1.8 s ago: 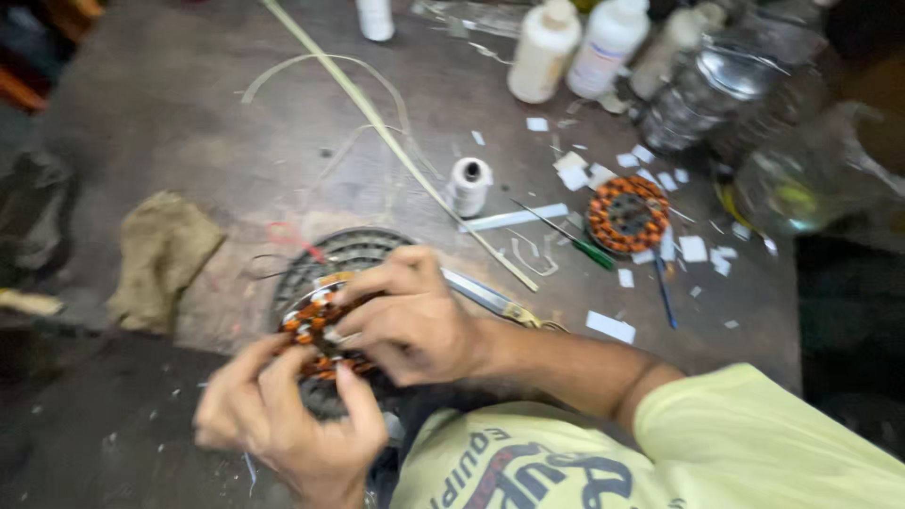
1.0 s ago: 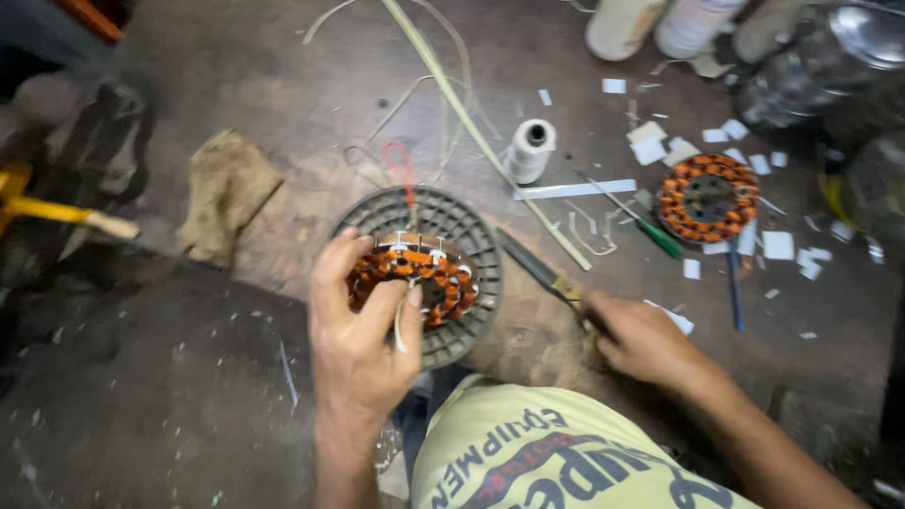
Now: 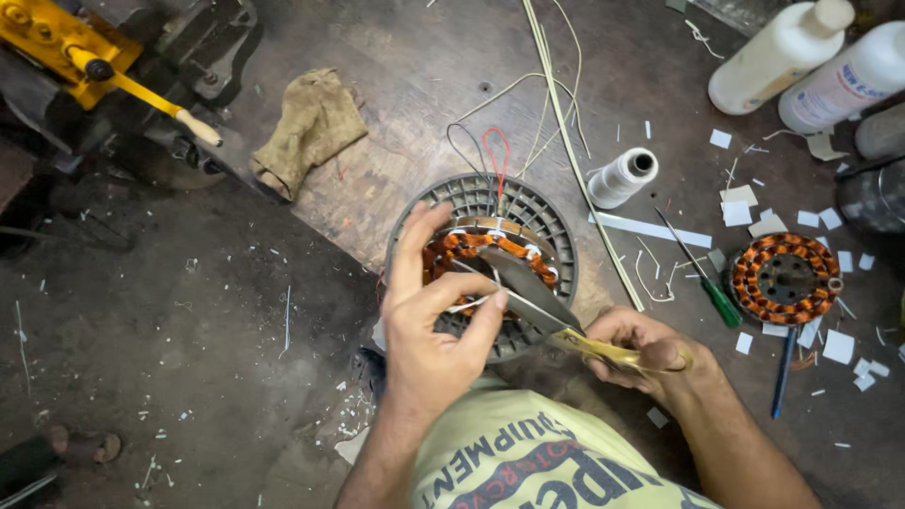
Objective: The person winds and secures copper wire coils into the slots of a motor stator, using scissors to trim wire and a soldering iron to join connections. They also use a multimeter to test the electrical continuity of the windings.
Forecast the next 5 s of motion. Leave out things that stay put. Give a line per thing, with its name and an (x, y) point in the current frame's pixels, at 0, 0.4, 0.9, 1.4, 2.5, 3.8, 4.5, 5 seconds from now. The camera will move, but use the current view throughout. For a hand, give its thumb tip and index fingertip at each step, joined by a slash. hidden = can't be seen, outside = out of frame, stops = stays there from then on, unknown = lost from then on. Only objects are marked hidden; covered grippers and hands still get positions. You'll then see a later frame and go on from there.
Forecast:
copper-wound stator with red and black leads: (489, 263) (483, 265) (489, 266) (507, 270) (491, 271) (463, 258) (463, 254) (450, 294)
large brass-handled scissors: (568, 334) (548, 317) (551, 324) (723, 277) (614, 306) (574, 305) stops
left hand: (495, 298)/(490, 289) (501, 298)/(494, 285) (478, 313)/(472, 301) (518, 291)/(507, 249) (464, 334)/(447, 285) (445, 327)/(437, 320) (455, 318)/(437, 308) (420, 369)/(406, 365)
right hand: (675, 351)/(607, 376) (659, 331)/(593, 369) (657, 350)/(600, 368) (839, 347)/(705, 334) (607, 325)/(616, 322) (584, 299)/(597, 284) (539, 342)/(590, 278) (528, 350)/(556, 265)

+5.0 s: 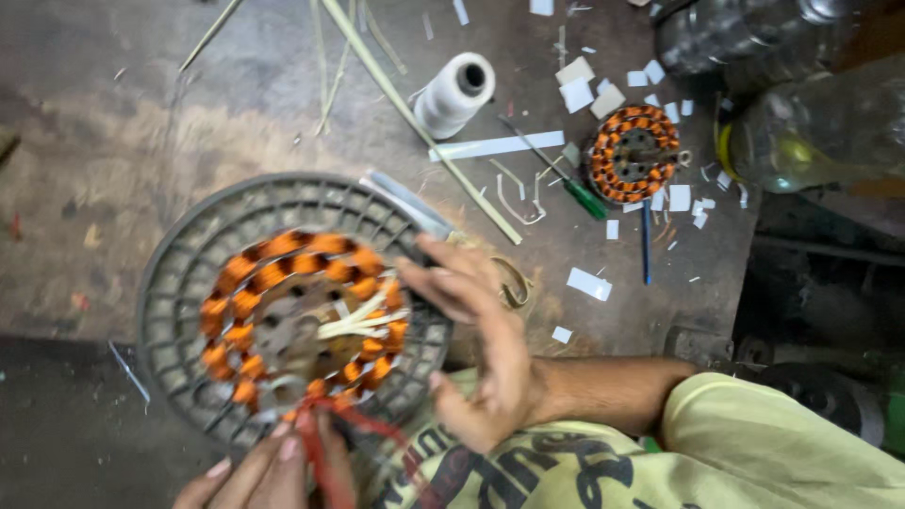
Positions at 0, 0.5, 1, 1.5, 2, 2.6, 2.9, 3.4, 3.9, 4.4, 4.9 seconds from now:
copper-wound stator with red and black leads: (304, 325) (300, 327) (294, 328) (294, 328) (294, 328) (294, 328) (294, 328) (294, 328) (294, 328) (294, 328) (293, 306)
large brass-handled scissors: (452, 240) (452, 240) (452, 240) (452, 240) (476, 249) (542, 308) (561, 319) (643, 329) (481, 375) stops
short cream insulation sleeve piece: hidden hidden hidden (536, 290) (499, 261) (573, 304) (571, 315) (554, 309) (540, 367) (522, 448) hidden
right hand: (438, 368)/(436, 262) (521, 160)/(517, 143) (529, 227)/(525, 222) (531, 284)/(529, 269) (484, 269)/(485, 215) (555, 319)/(529, 298) (549, 328)/(521, 293) (565, 312)/(536, 291) (529, 339)/(523, 306) (538, 402)/(528, 399) (437, 291)/(441, 287)

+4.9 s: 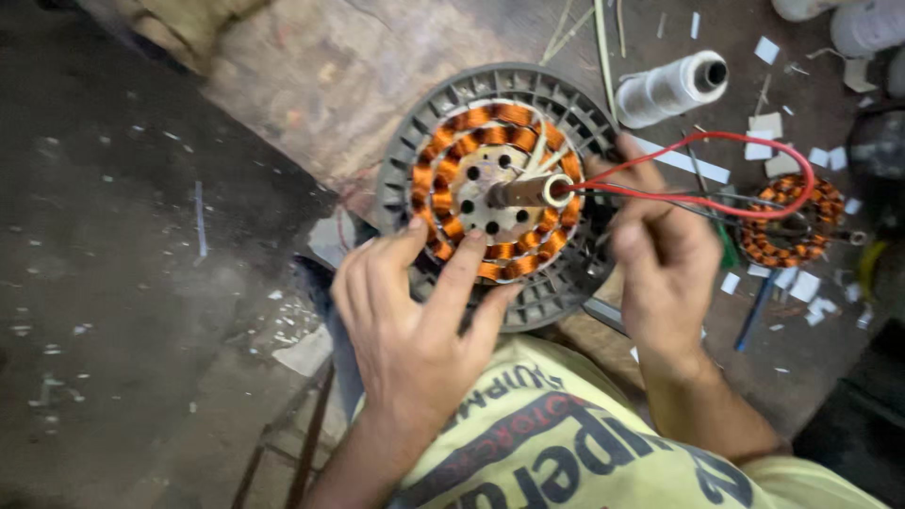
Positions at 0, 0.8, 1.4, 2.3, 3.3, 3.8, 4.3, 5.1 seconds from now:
copper-wound stator with red and black leads: (495, 191) (502, 182) (501, 177) (501, 177) (500, 174) (503, 176) (505, 176) (506, 186)
short cream insulation sleeve piece: hidden hidden (620, 265) (592, 266) hidden hidden hidden hidden
left hand: (506, 293)/(473, 238) (547, 278)/(546, 252) (533, 275)/(543, 253) (527, 268)/(531, 252) (527, 269)/(532, 249) (539, 274)/(542, 247) (533, 276)/(538, 260) (538, 280)/(528, 273)
right hand: (624, 232)/(622, 233) (589, 261)/(598, 252) (616, 271)/(674, 260) (585, 267)/(611, 261) (623, 268)/(721, 180) (577, 303)/(628, 249) (585, 263)/(595, 264) (655, 258)/(673, 208)

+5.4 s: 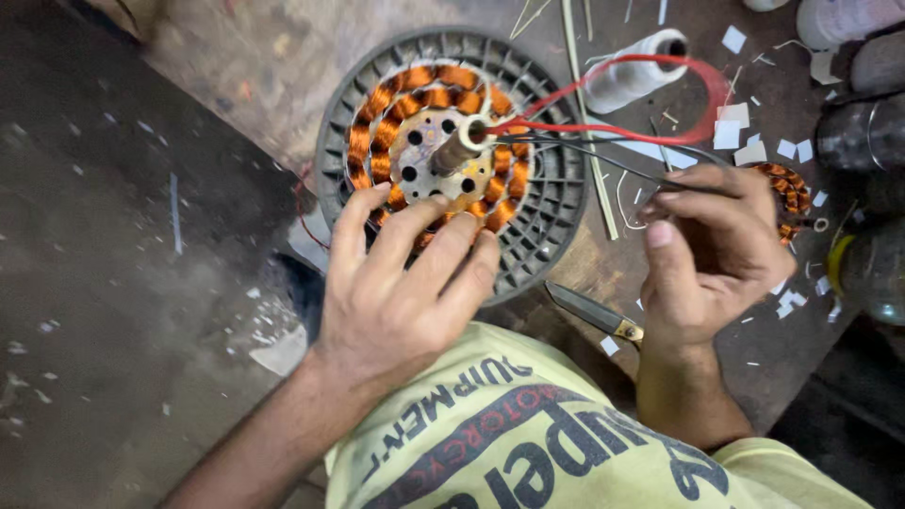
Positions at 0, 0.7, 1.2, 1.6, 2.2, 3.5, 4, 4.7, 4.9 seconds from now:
copper-wound stator with red and black leads: (438, 156) (454, 197) (459, 237) (495, 252) (500, 245) (479, 236) (481, 231) (487, 251) (478, 236)
large brass-handled scissors: (625, 329) (625, 329) (625, 329) (625, 329) (620, 340) (583, 291) (549, 296) (572, 270) (526, 216)
left hand: (482, 265)/(486, 237) (415, 303)/(400, 271) (472, 205)/(446, 148) (473, 184)/(467, 163) (456, 152)/(483, 127) outside/(486, 8) (415, 3)/(496, 14) (500, 76)/(543, 25) (472, 75)/(517, 32)
right hand: (660, 222)/(667, 202) (464, 148)/(440, 115) (506, 210)/(496, 188) (460, 129)/(412, 38) (619, 349)/(617, 323) (602, 325)/(608, 295) (650, 344)/(562, 312) (577, 369)/(499, 269) (518, 287)/(477, 256)

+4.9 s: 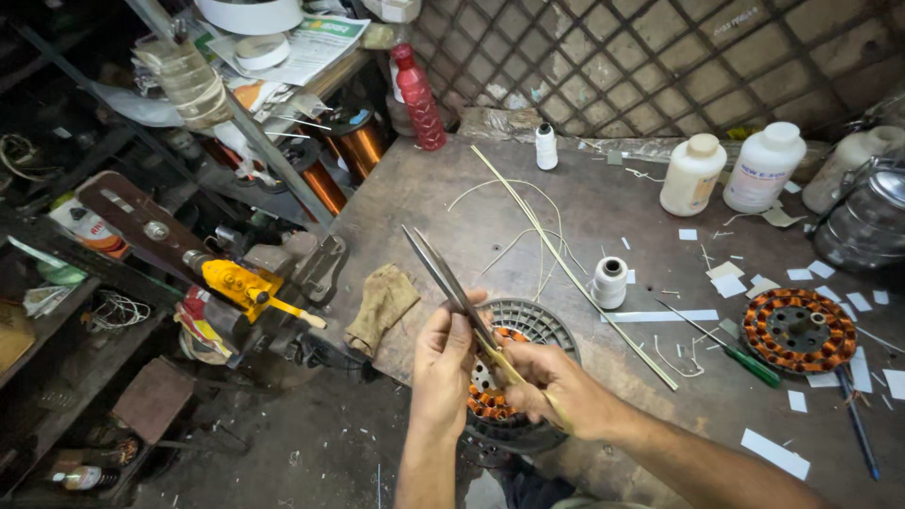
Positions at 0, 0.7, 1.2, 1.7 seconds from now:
large brass-handled scissors: (493, 353) (573, 381) (550, 364) (556, 365)
left hand: (462, 316)/(481, 298) (496, 343)/(495, 337) (486, 331)/(491, 329) (496, 337)/(479, 340)
right hand: (505, 386)/(506, 391) (599, 455)/(616, 414) (569, 432)/(582, 403) (578, 437)/(601, 404)

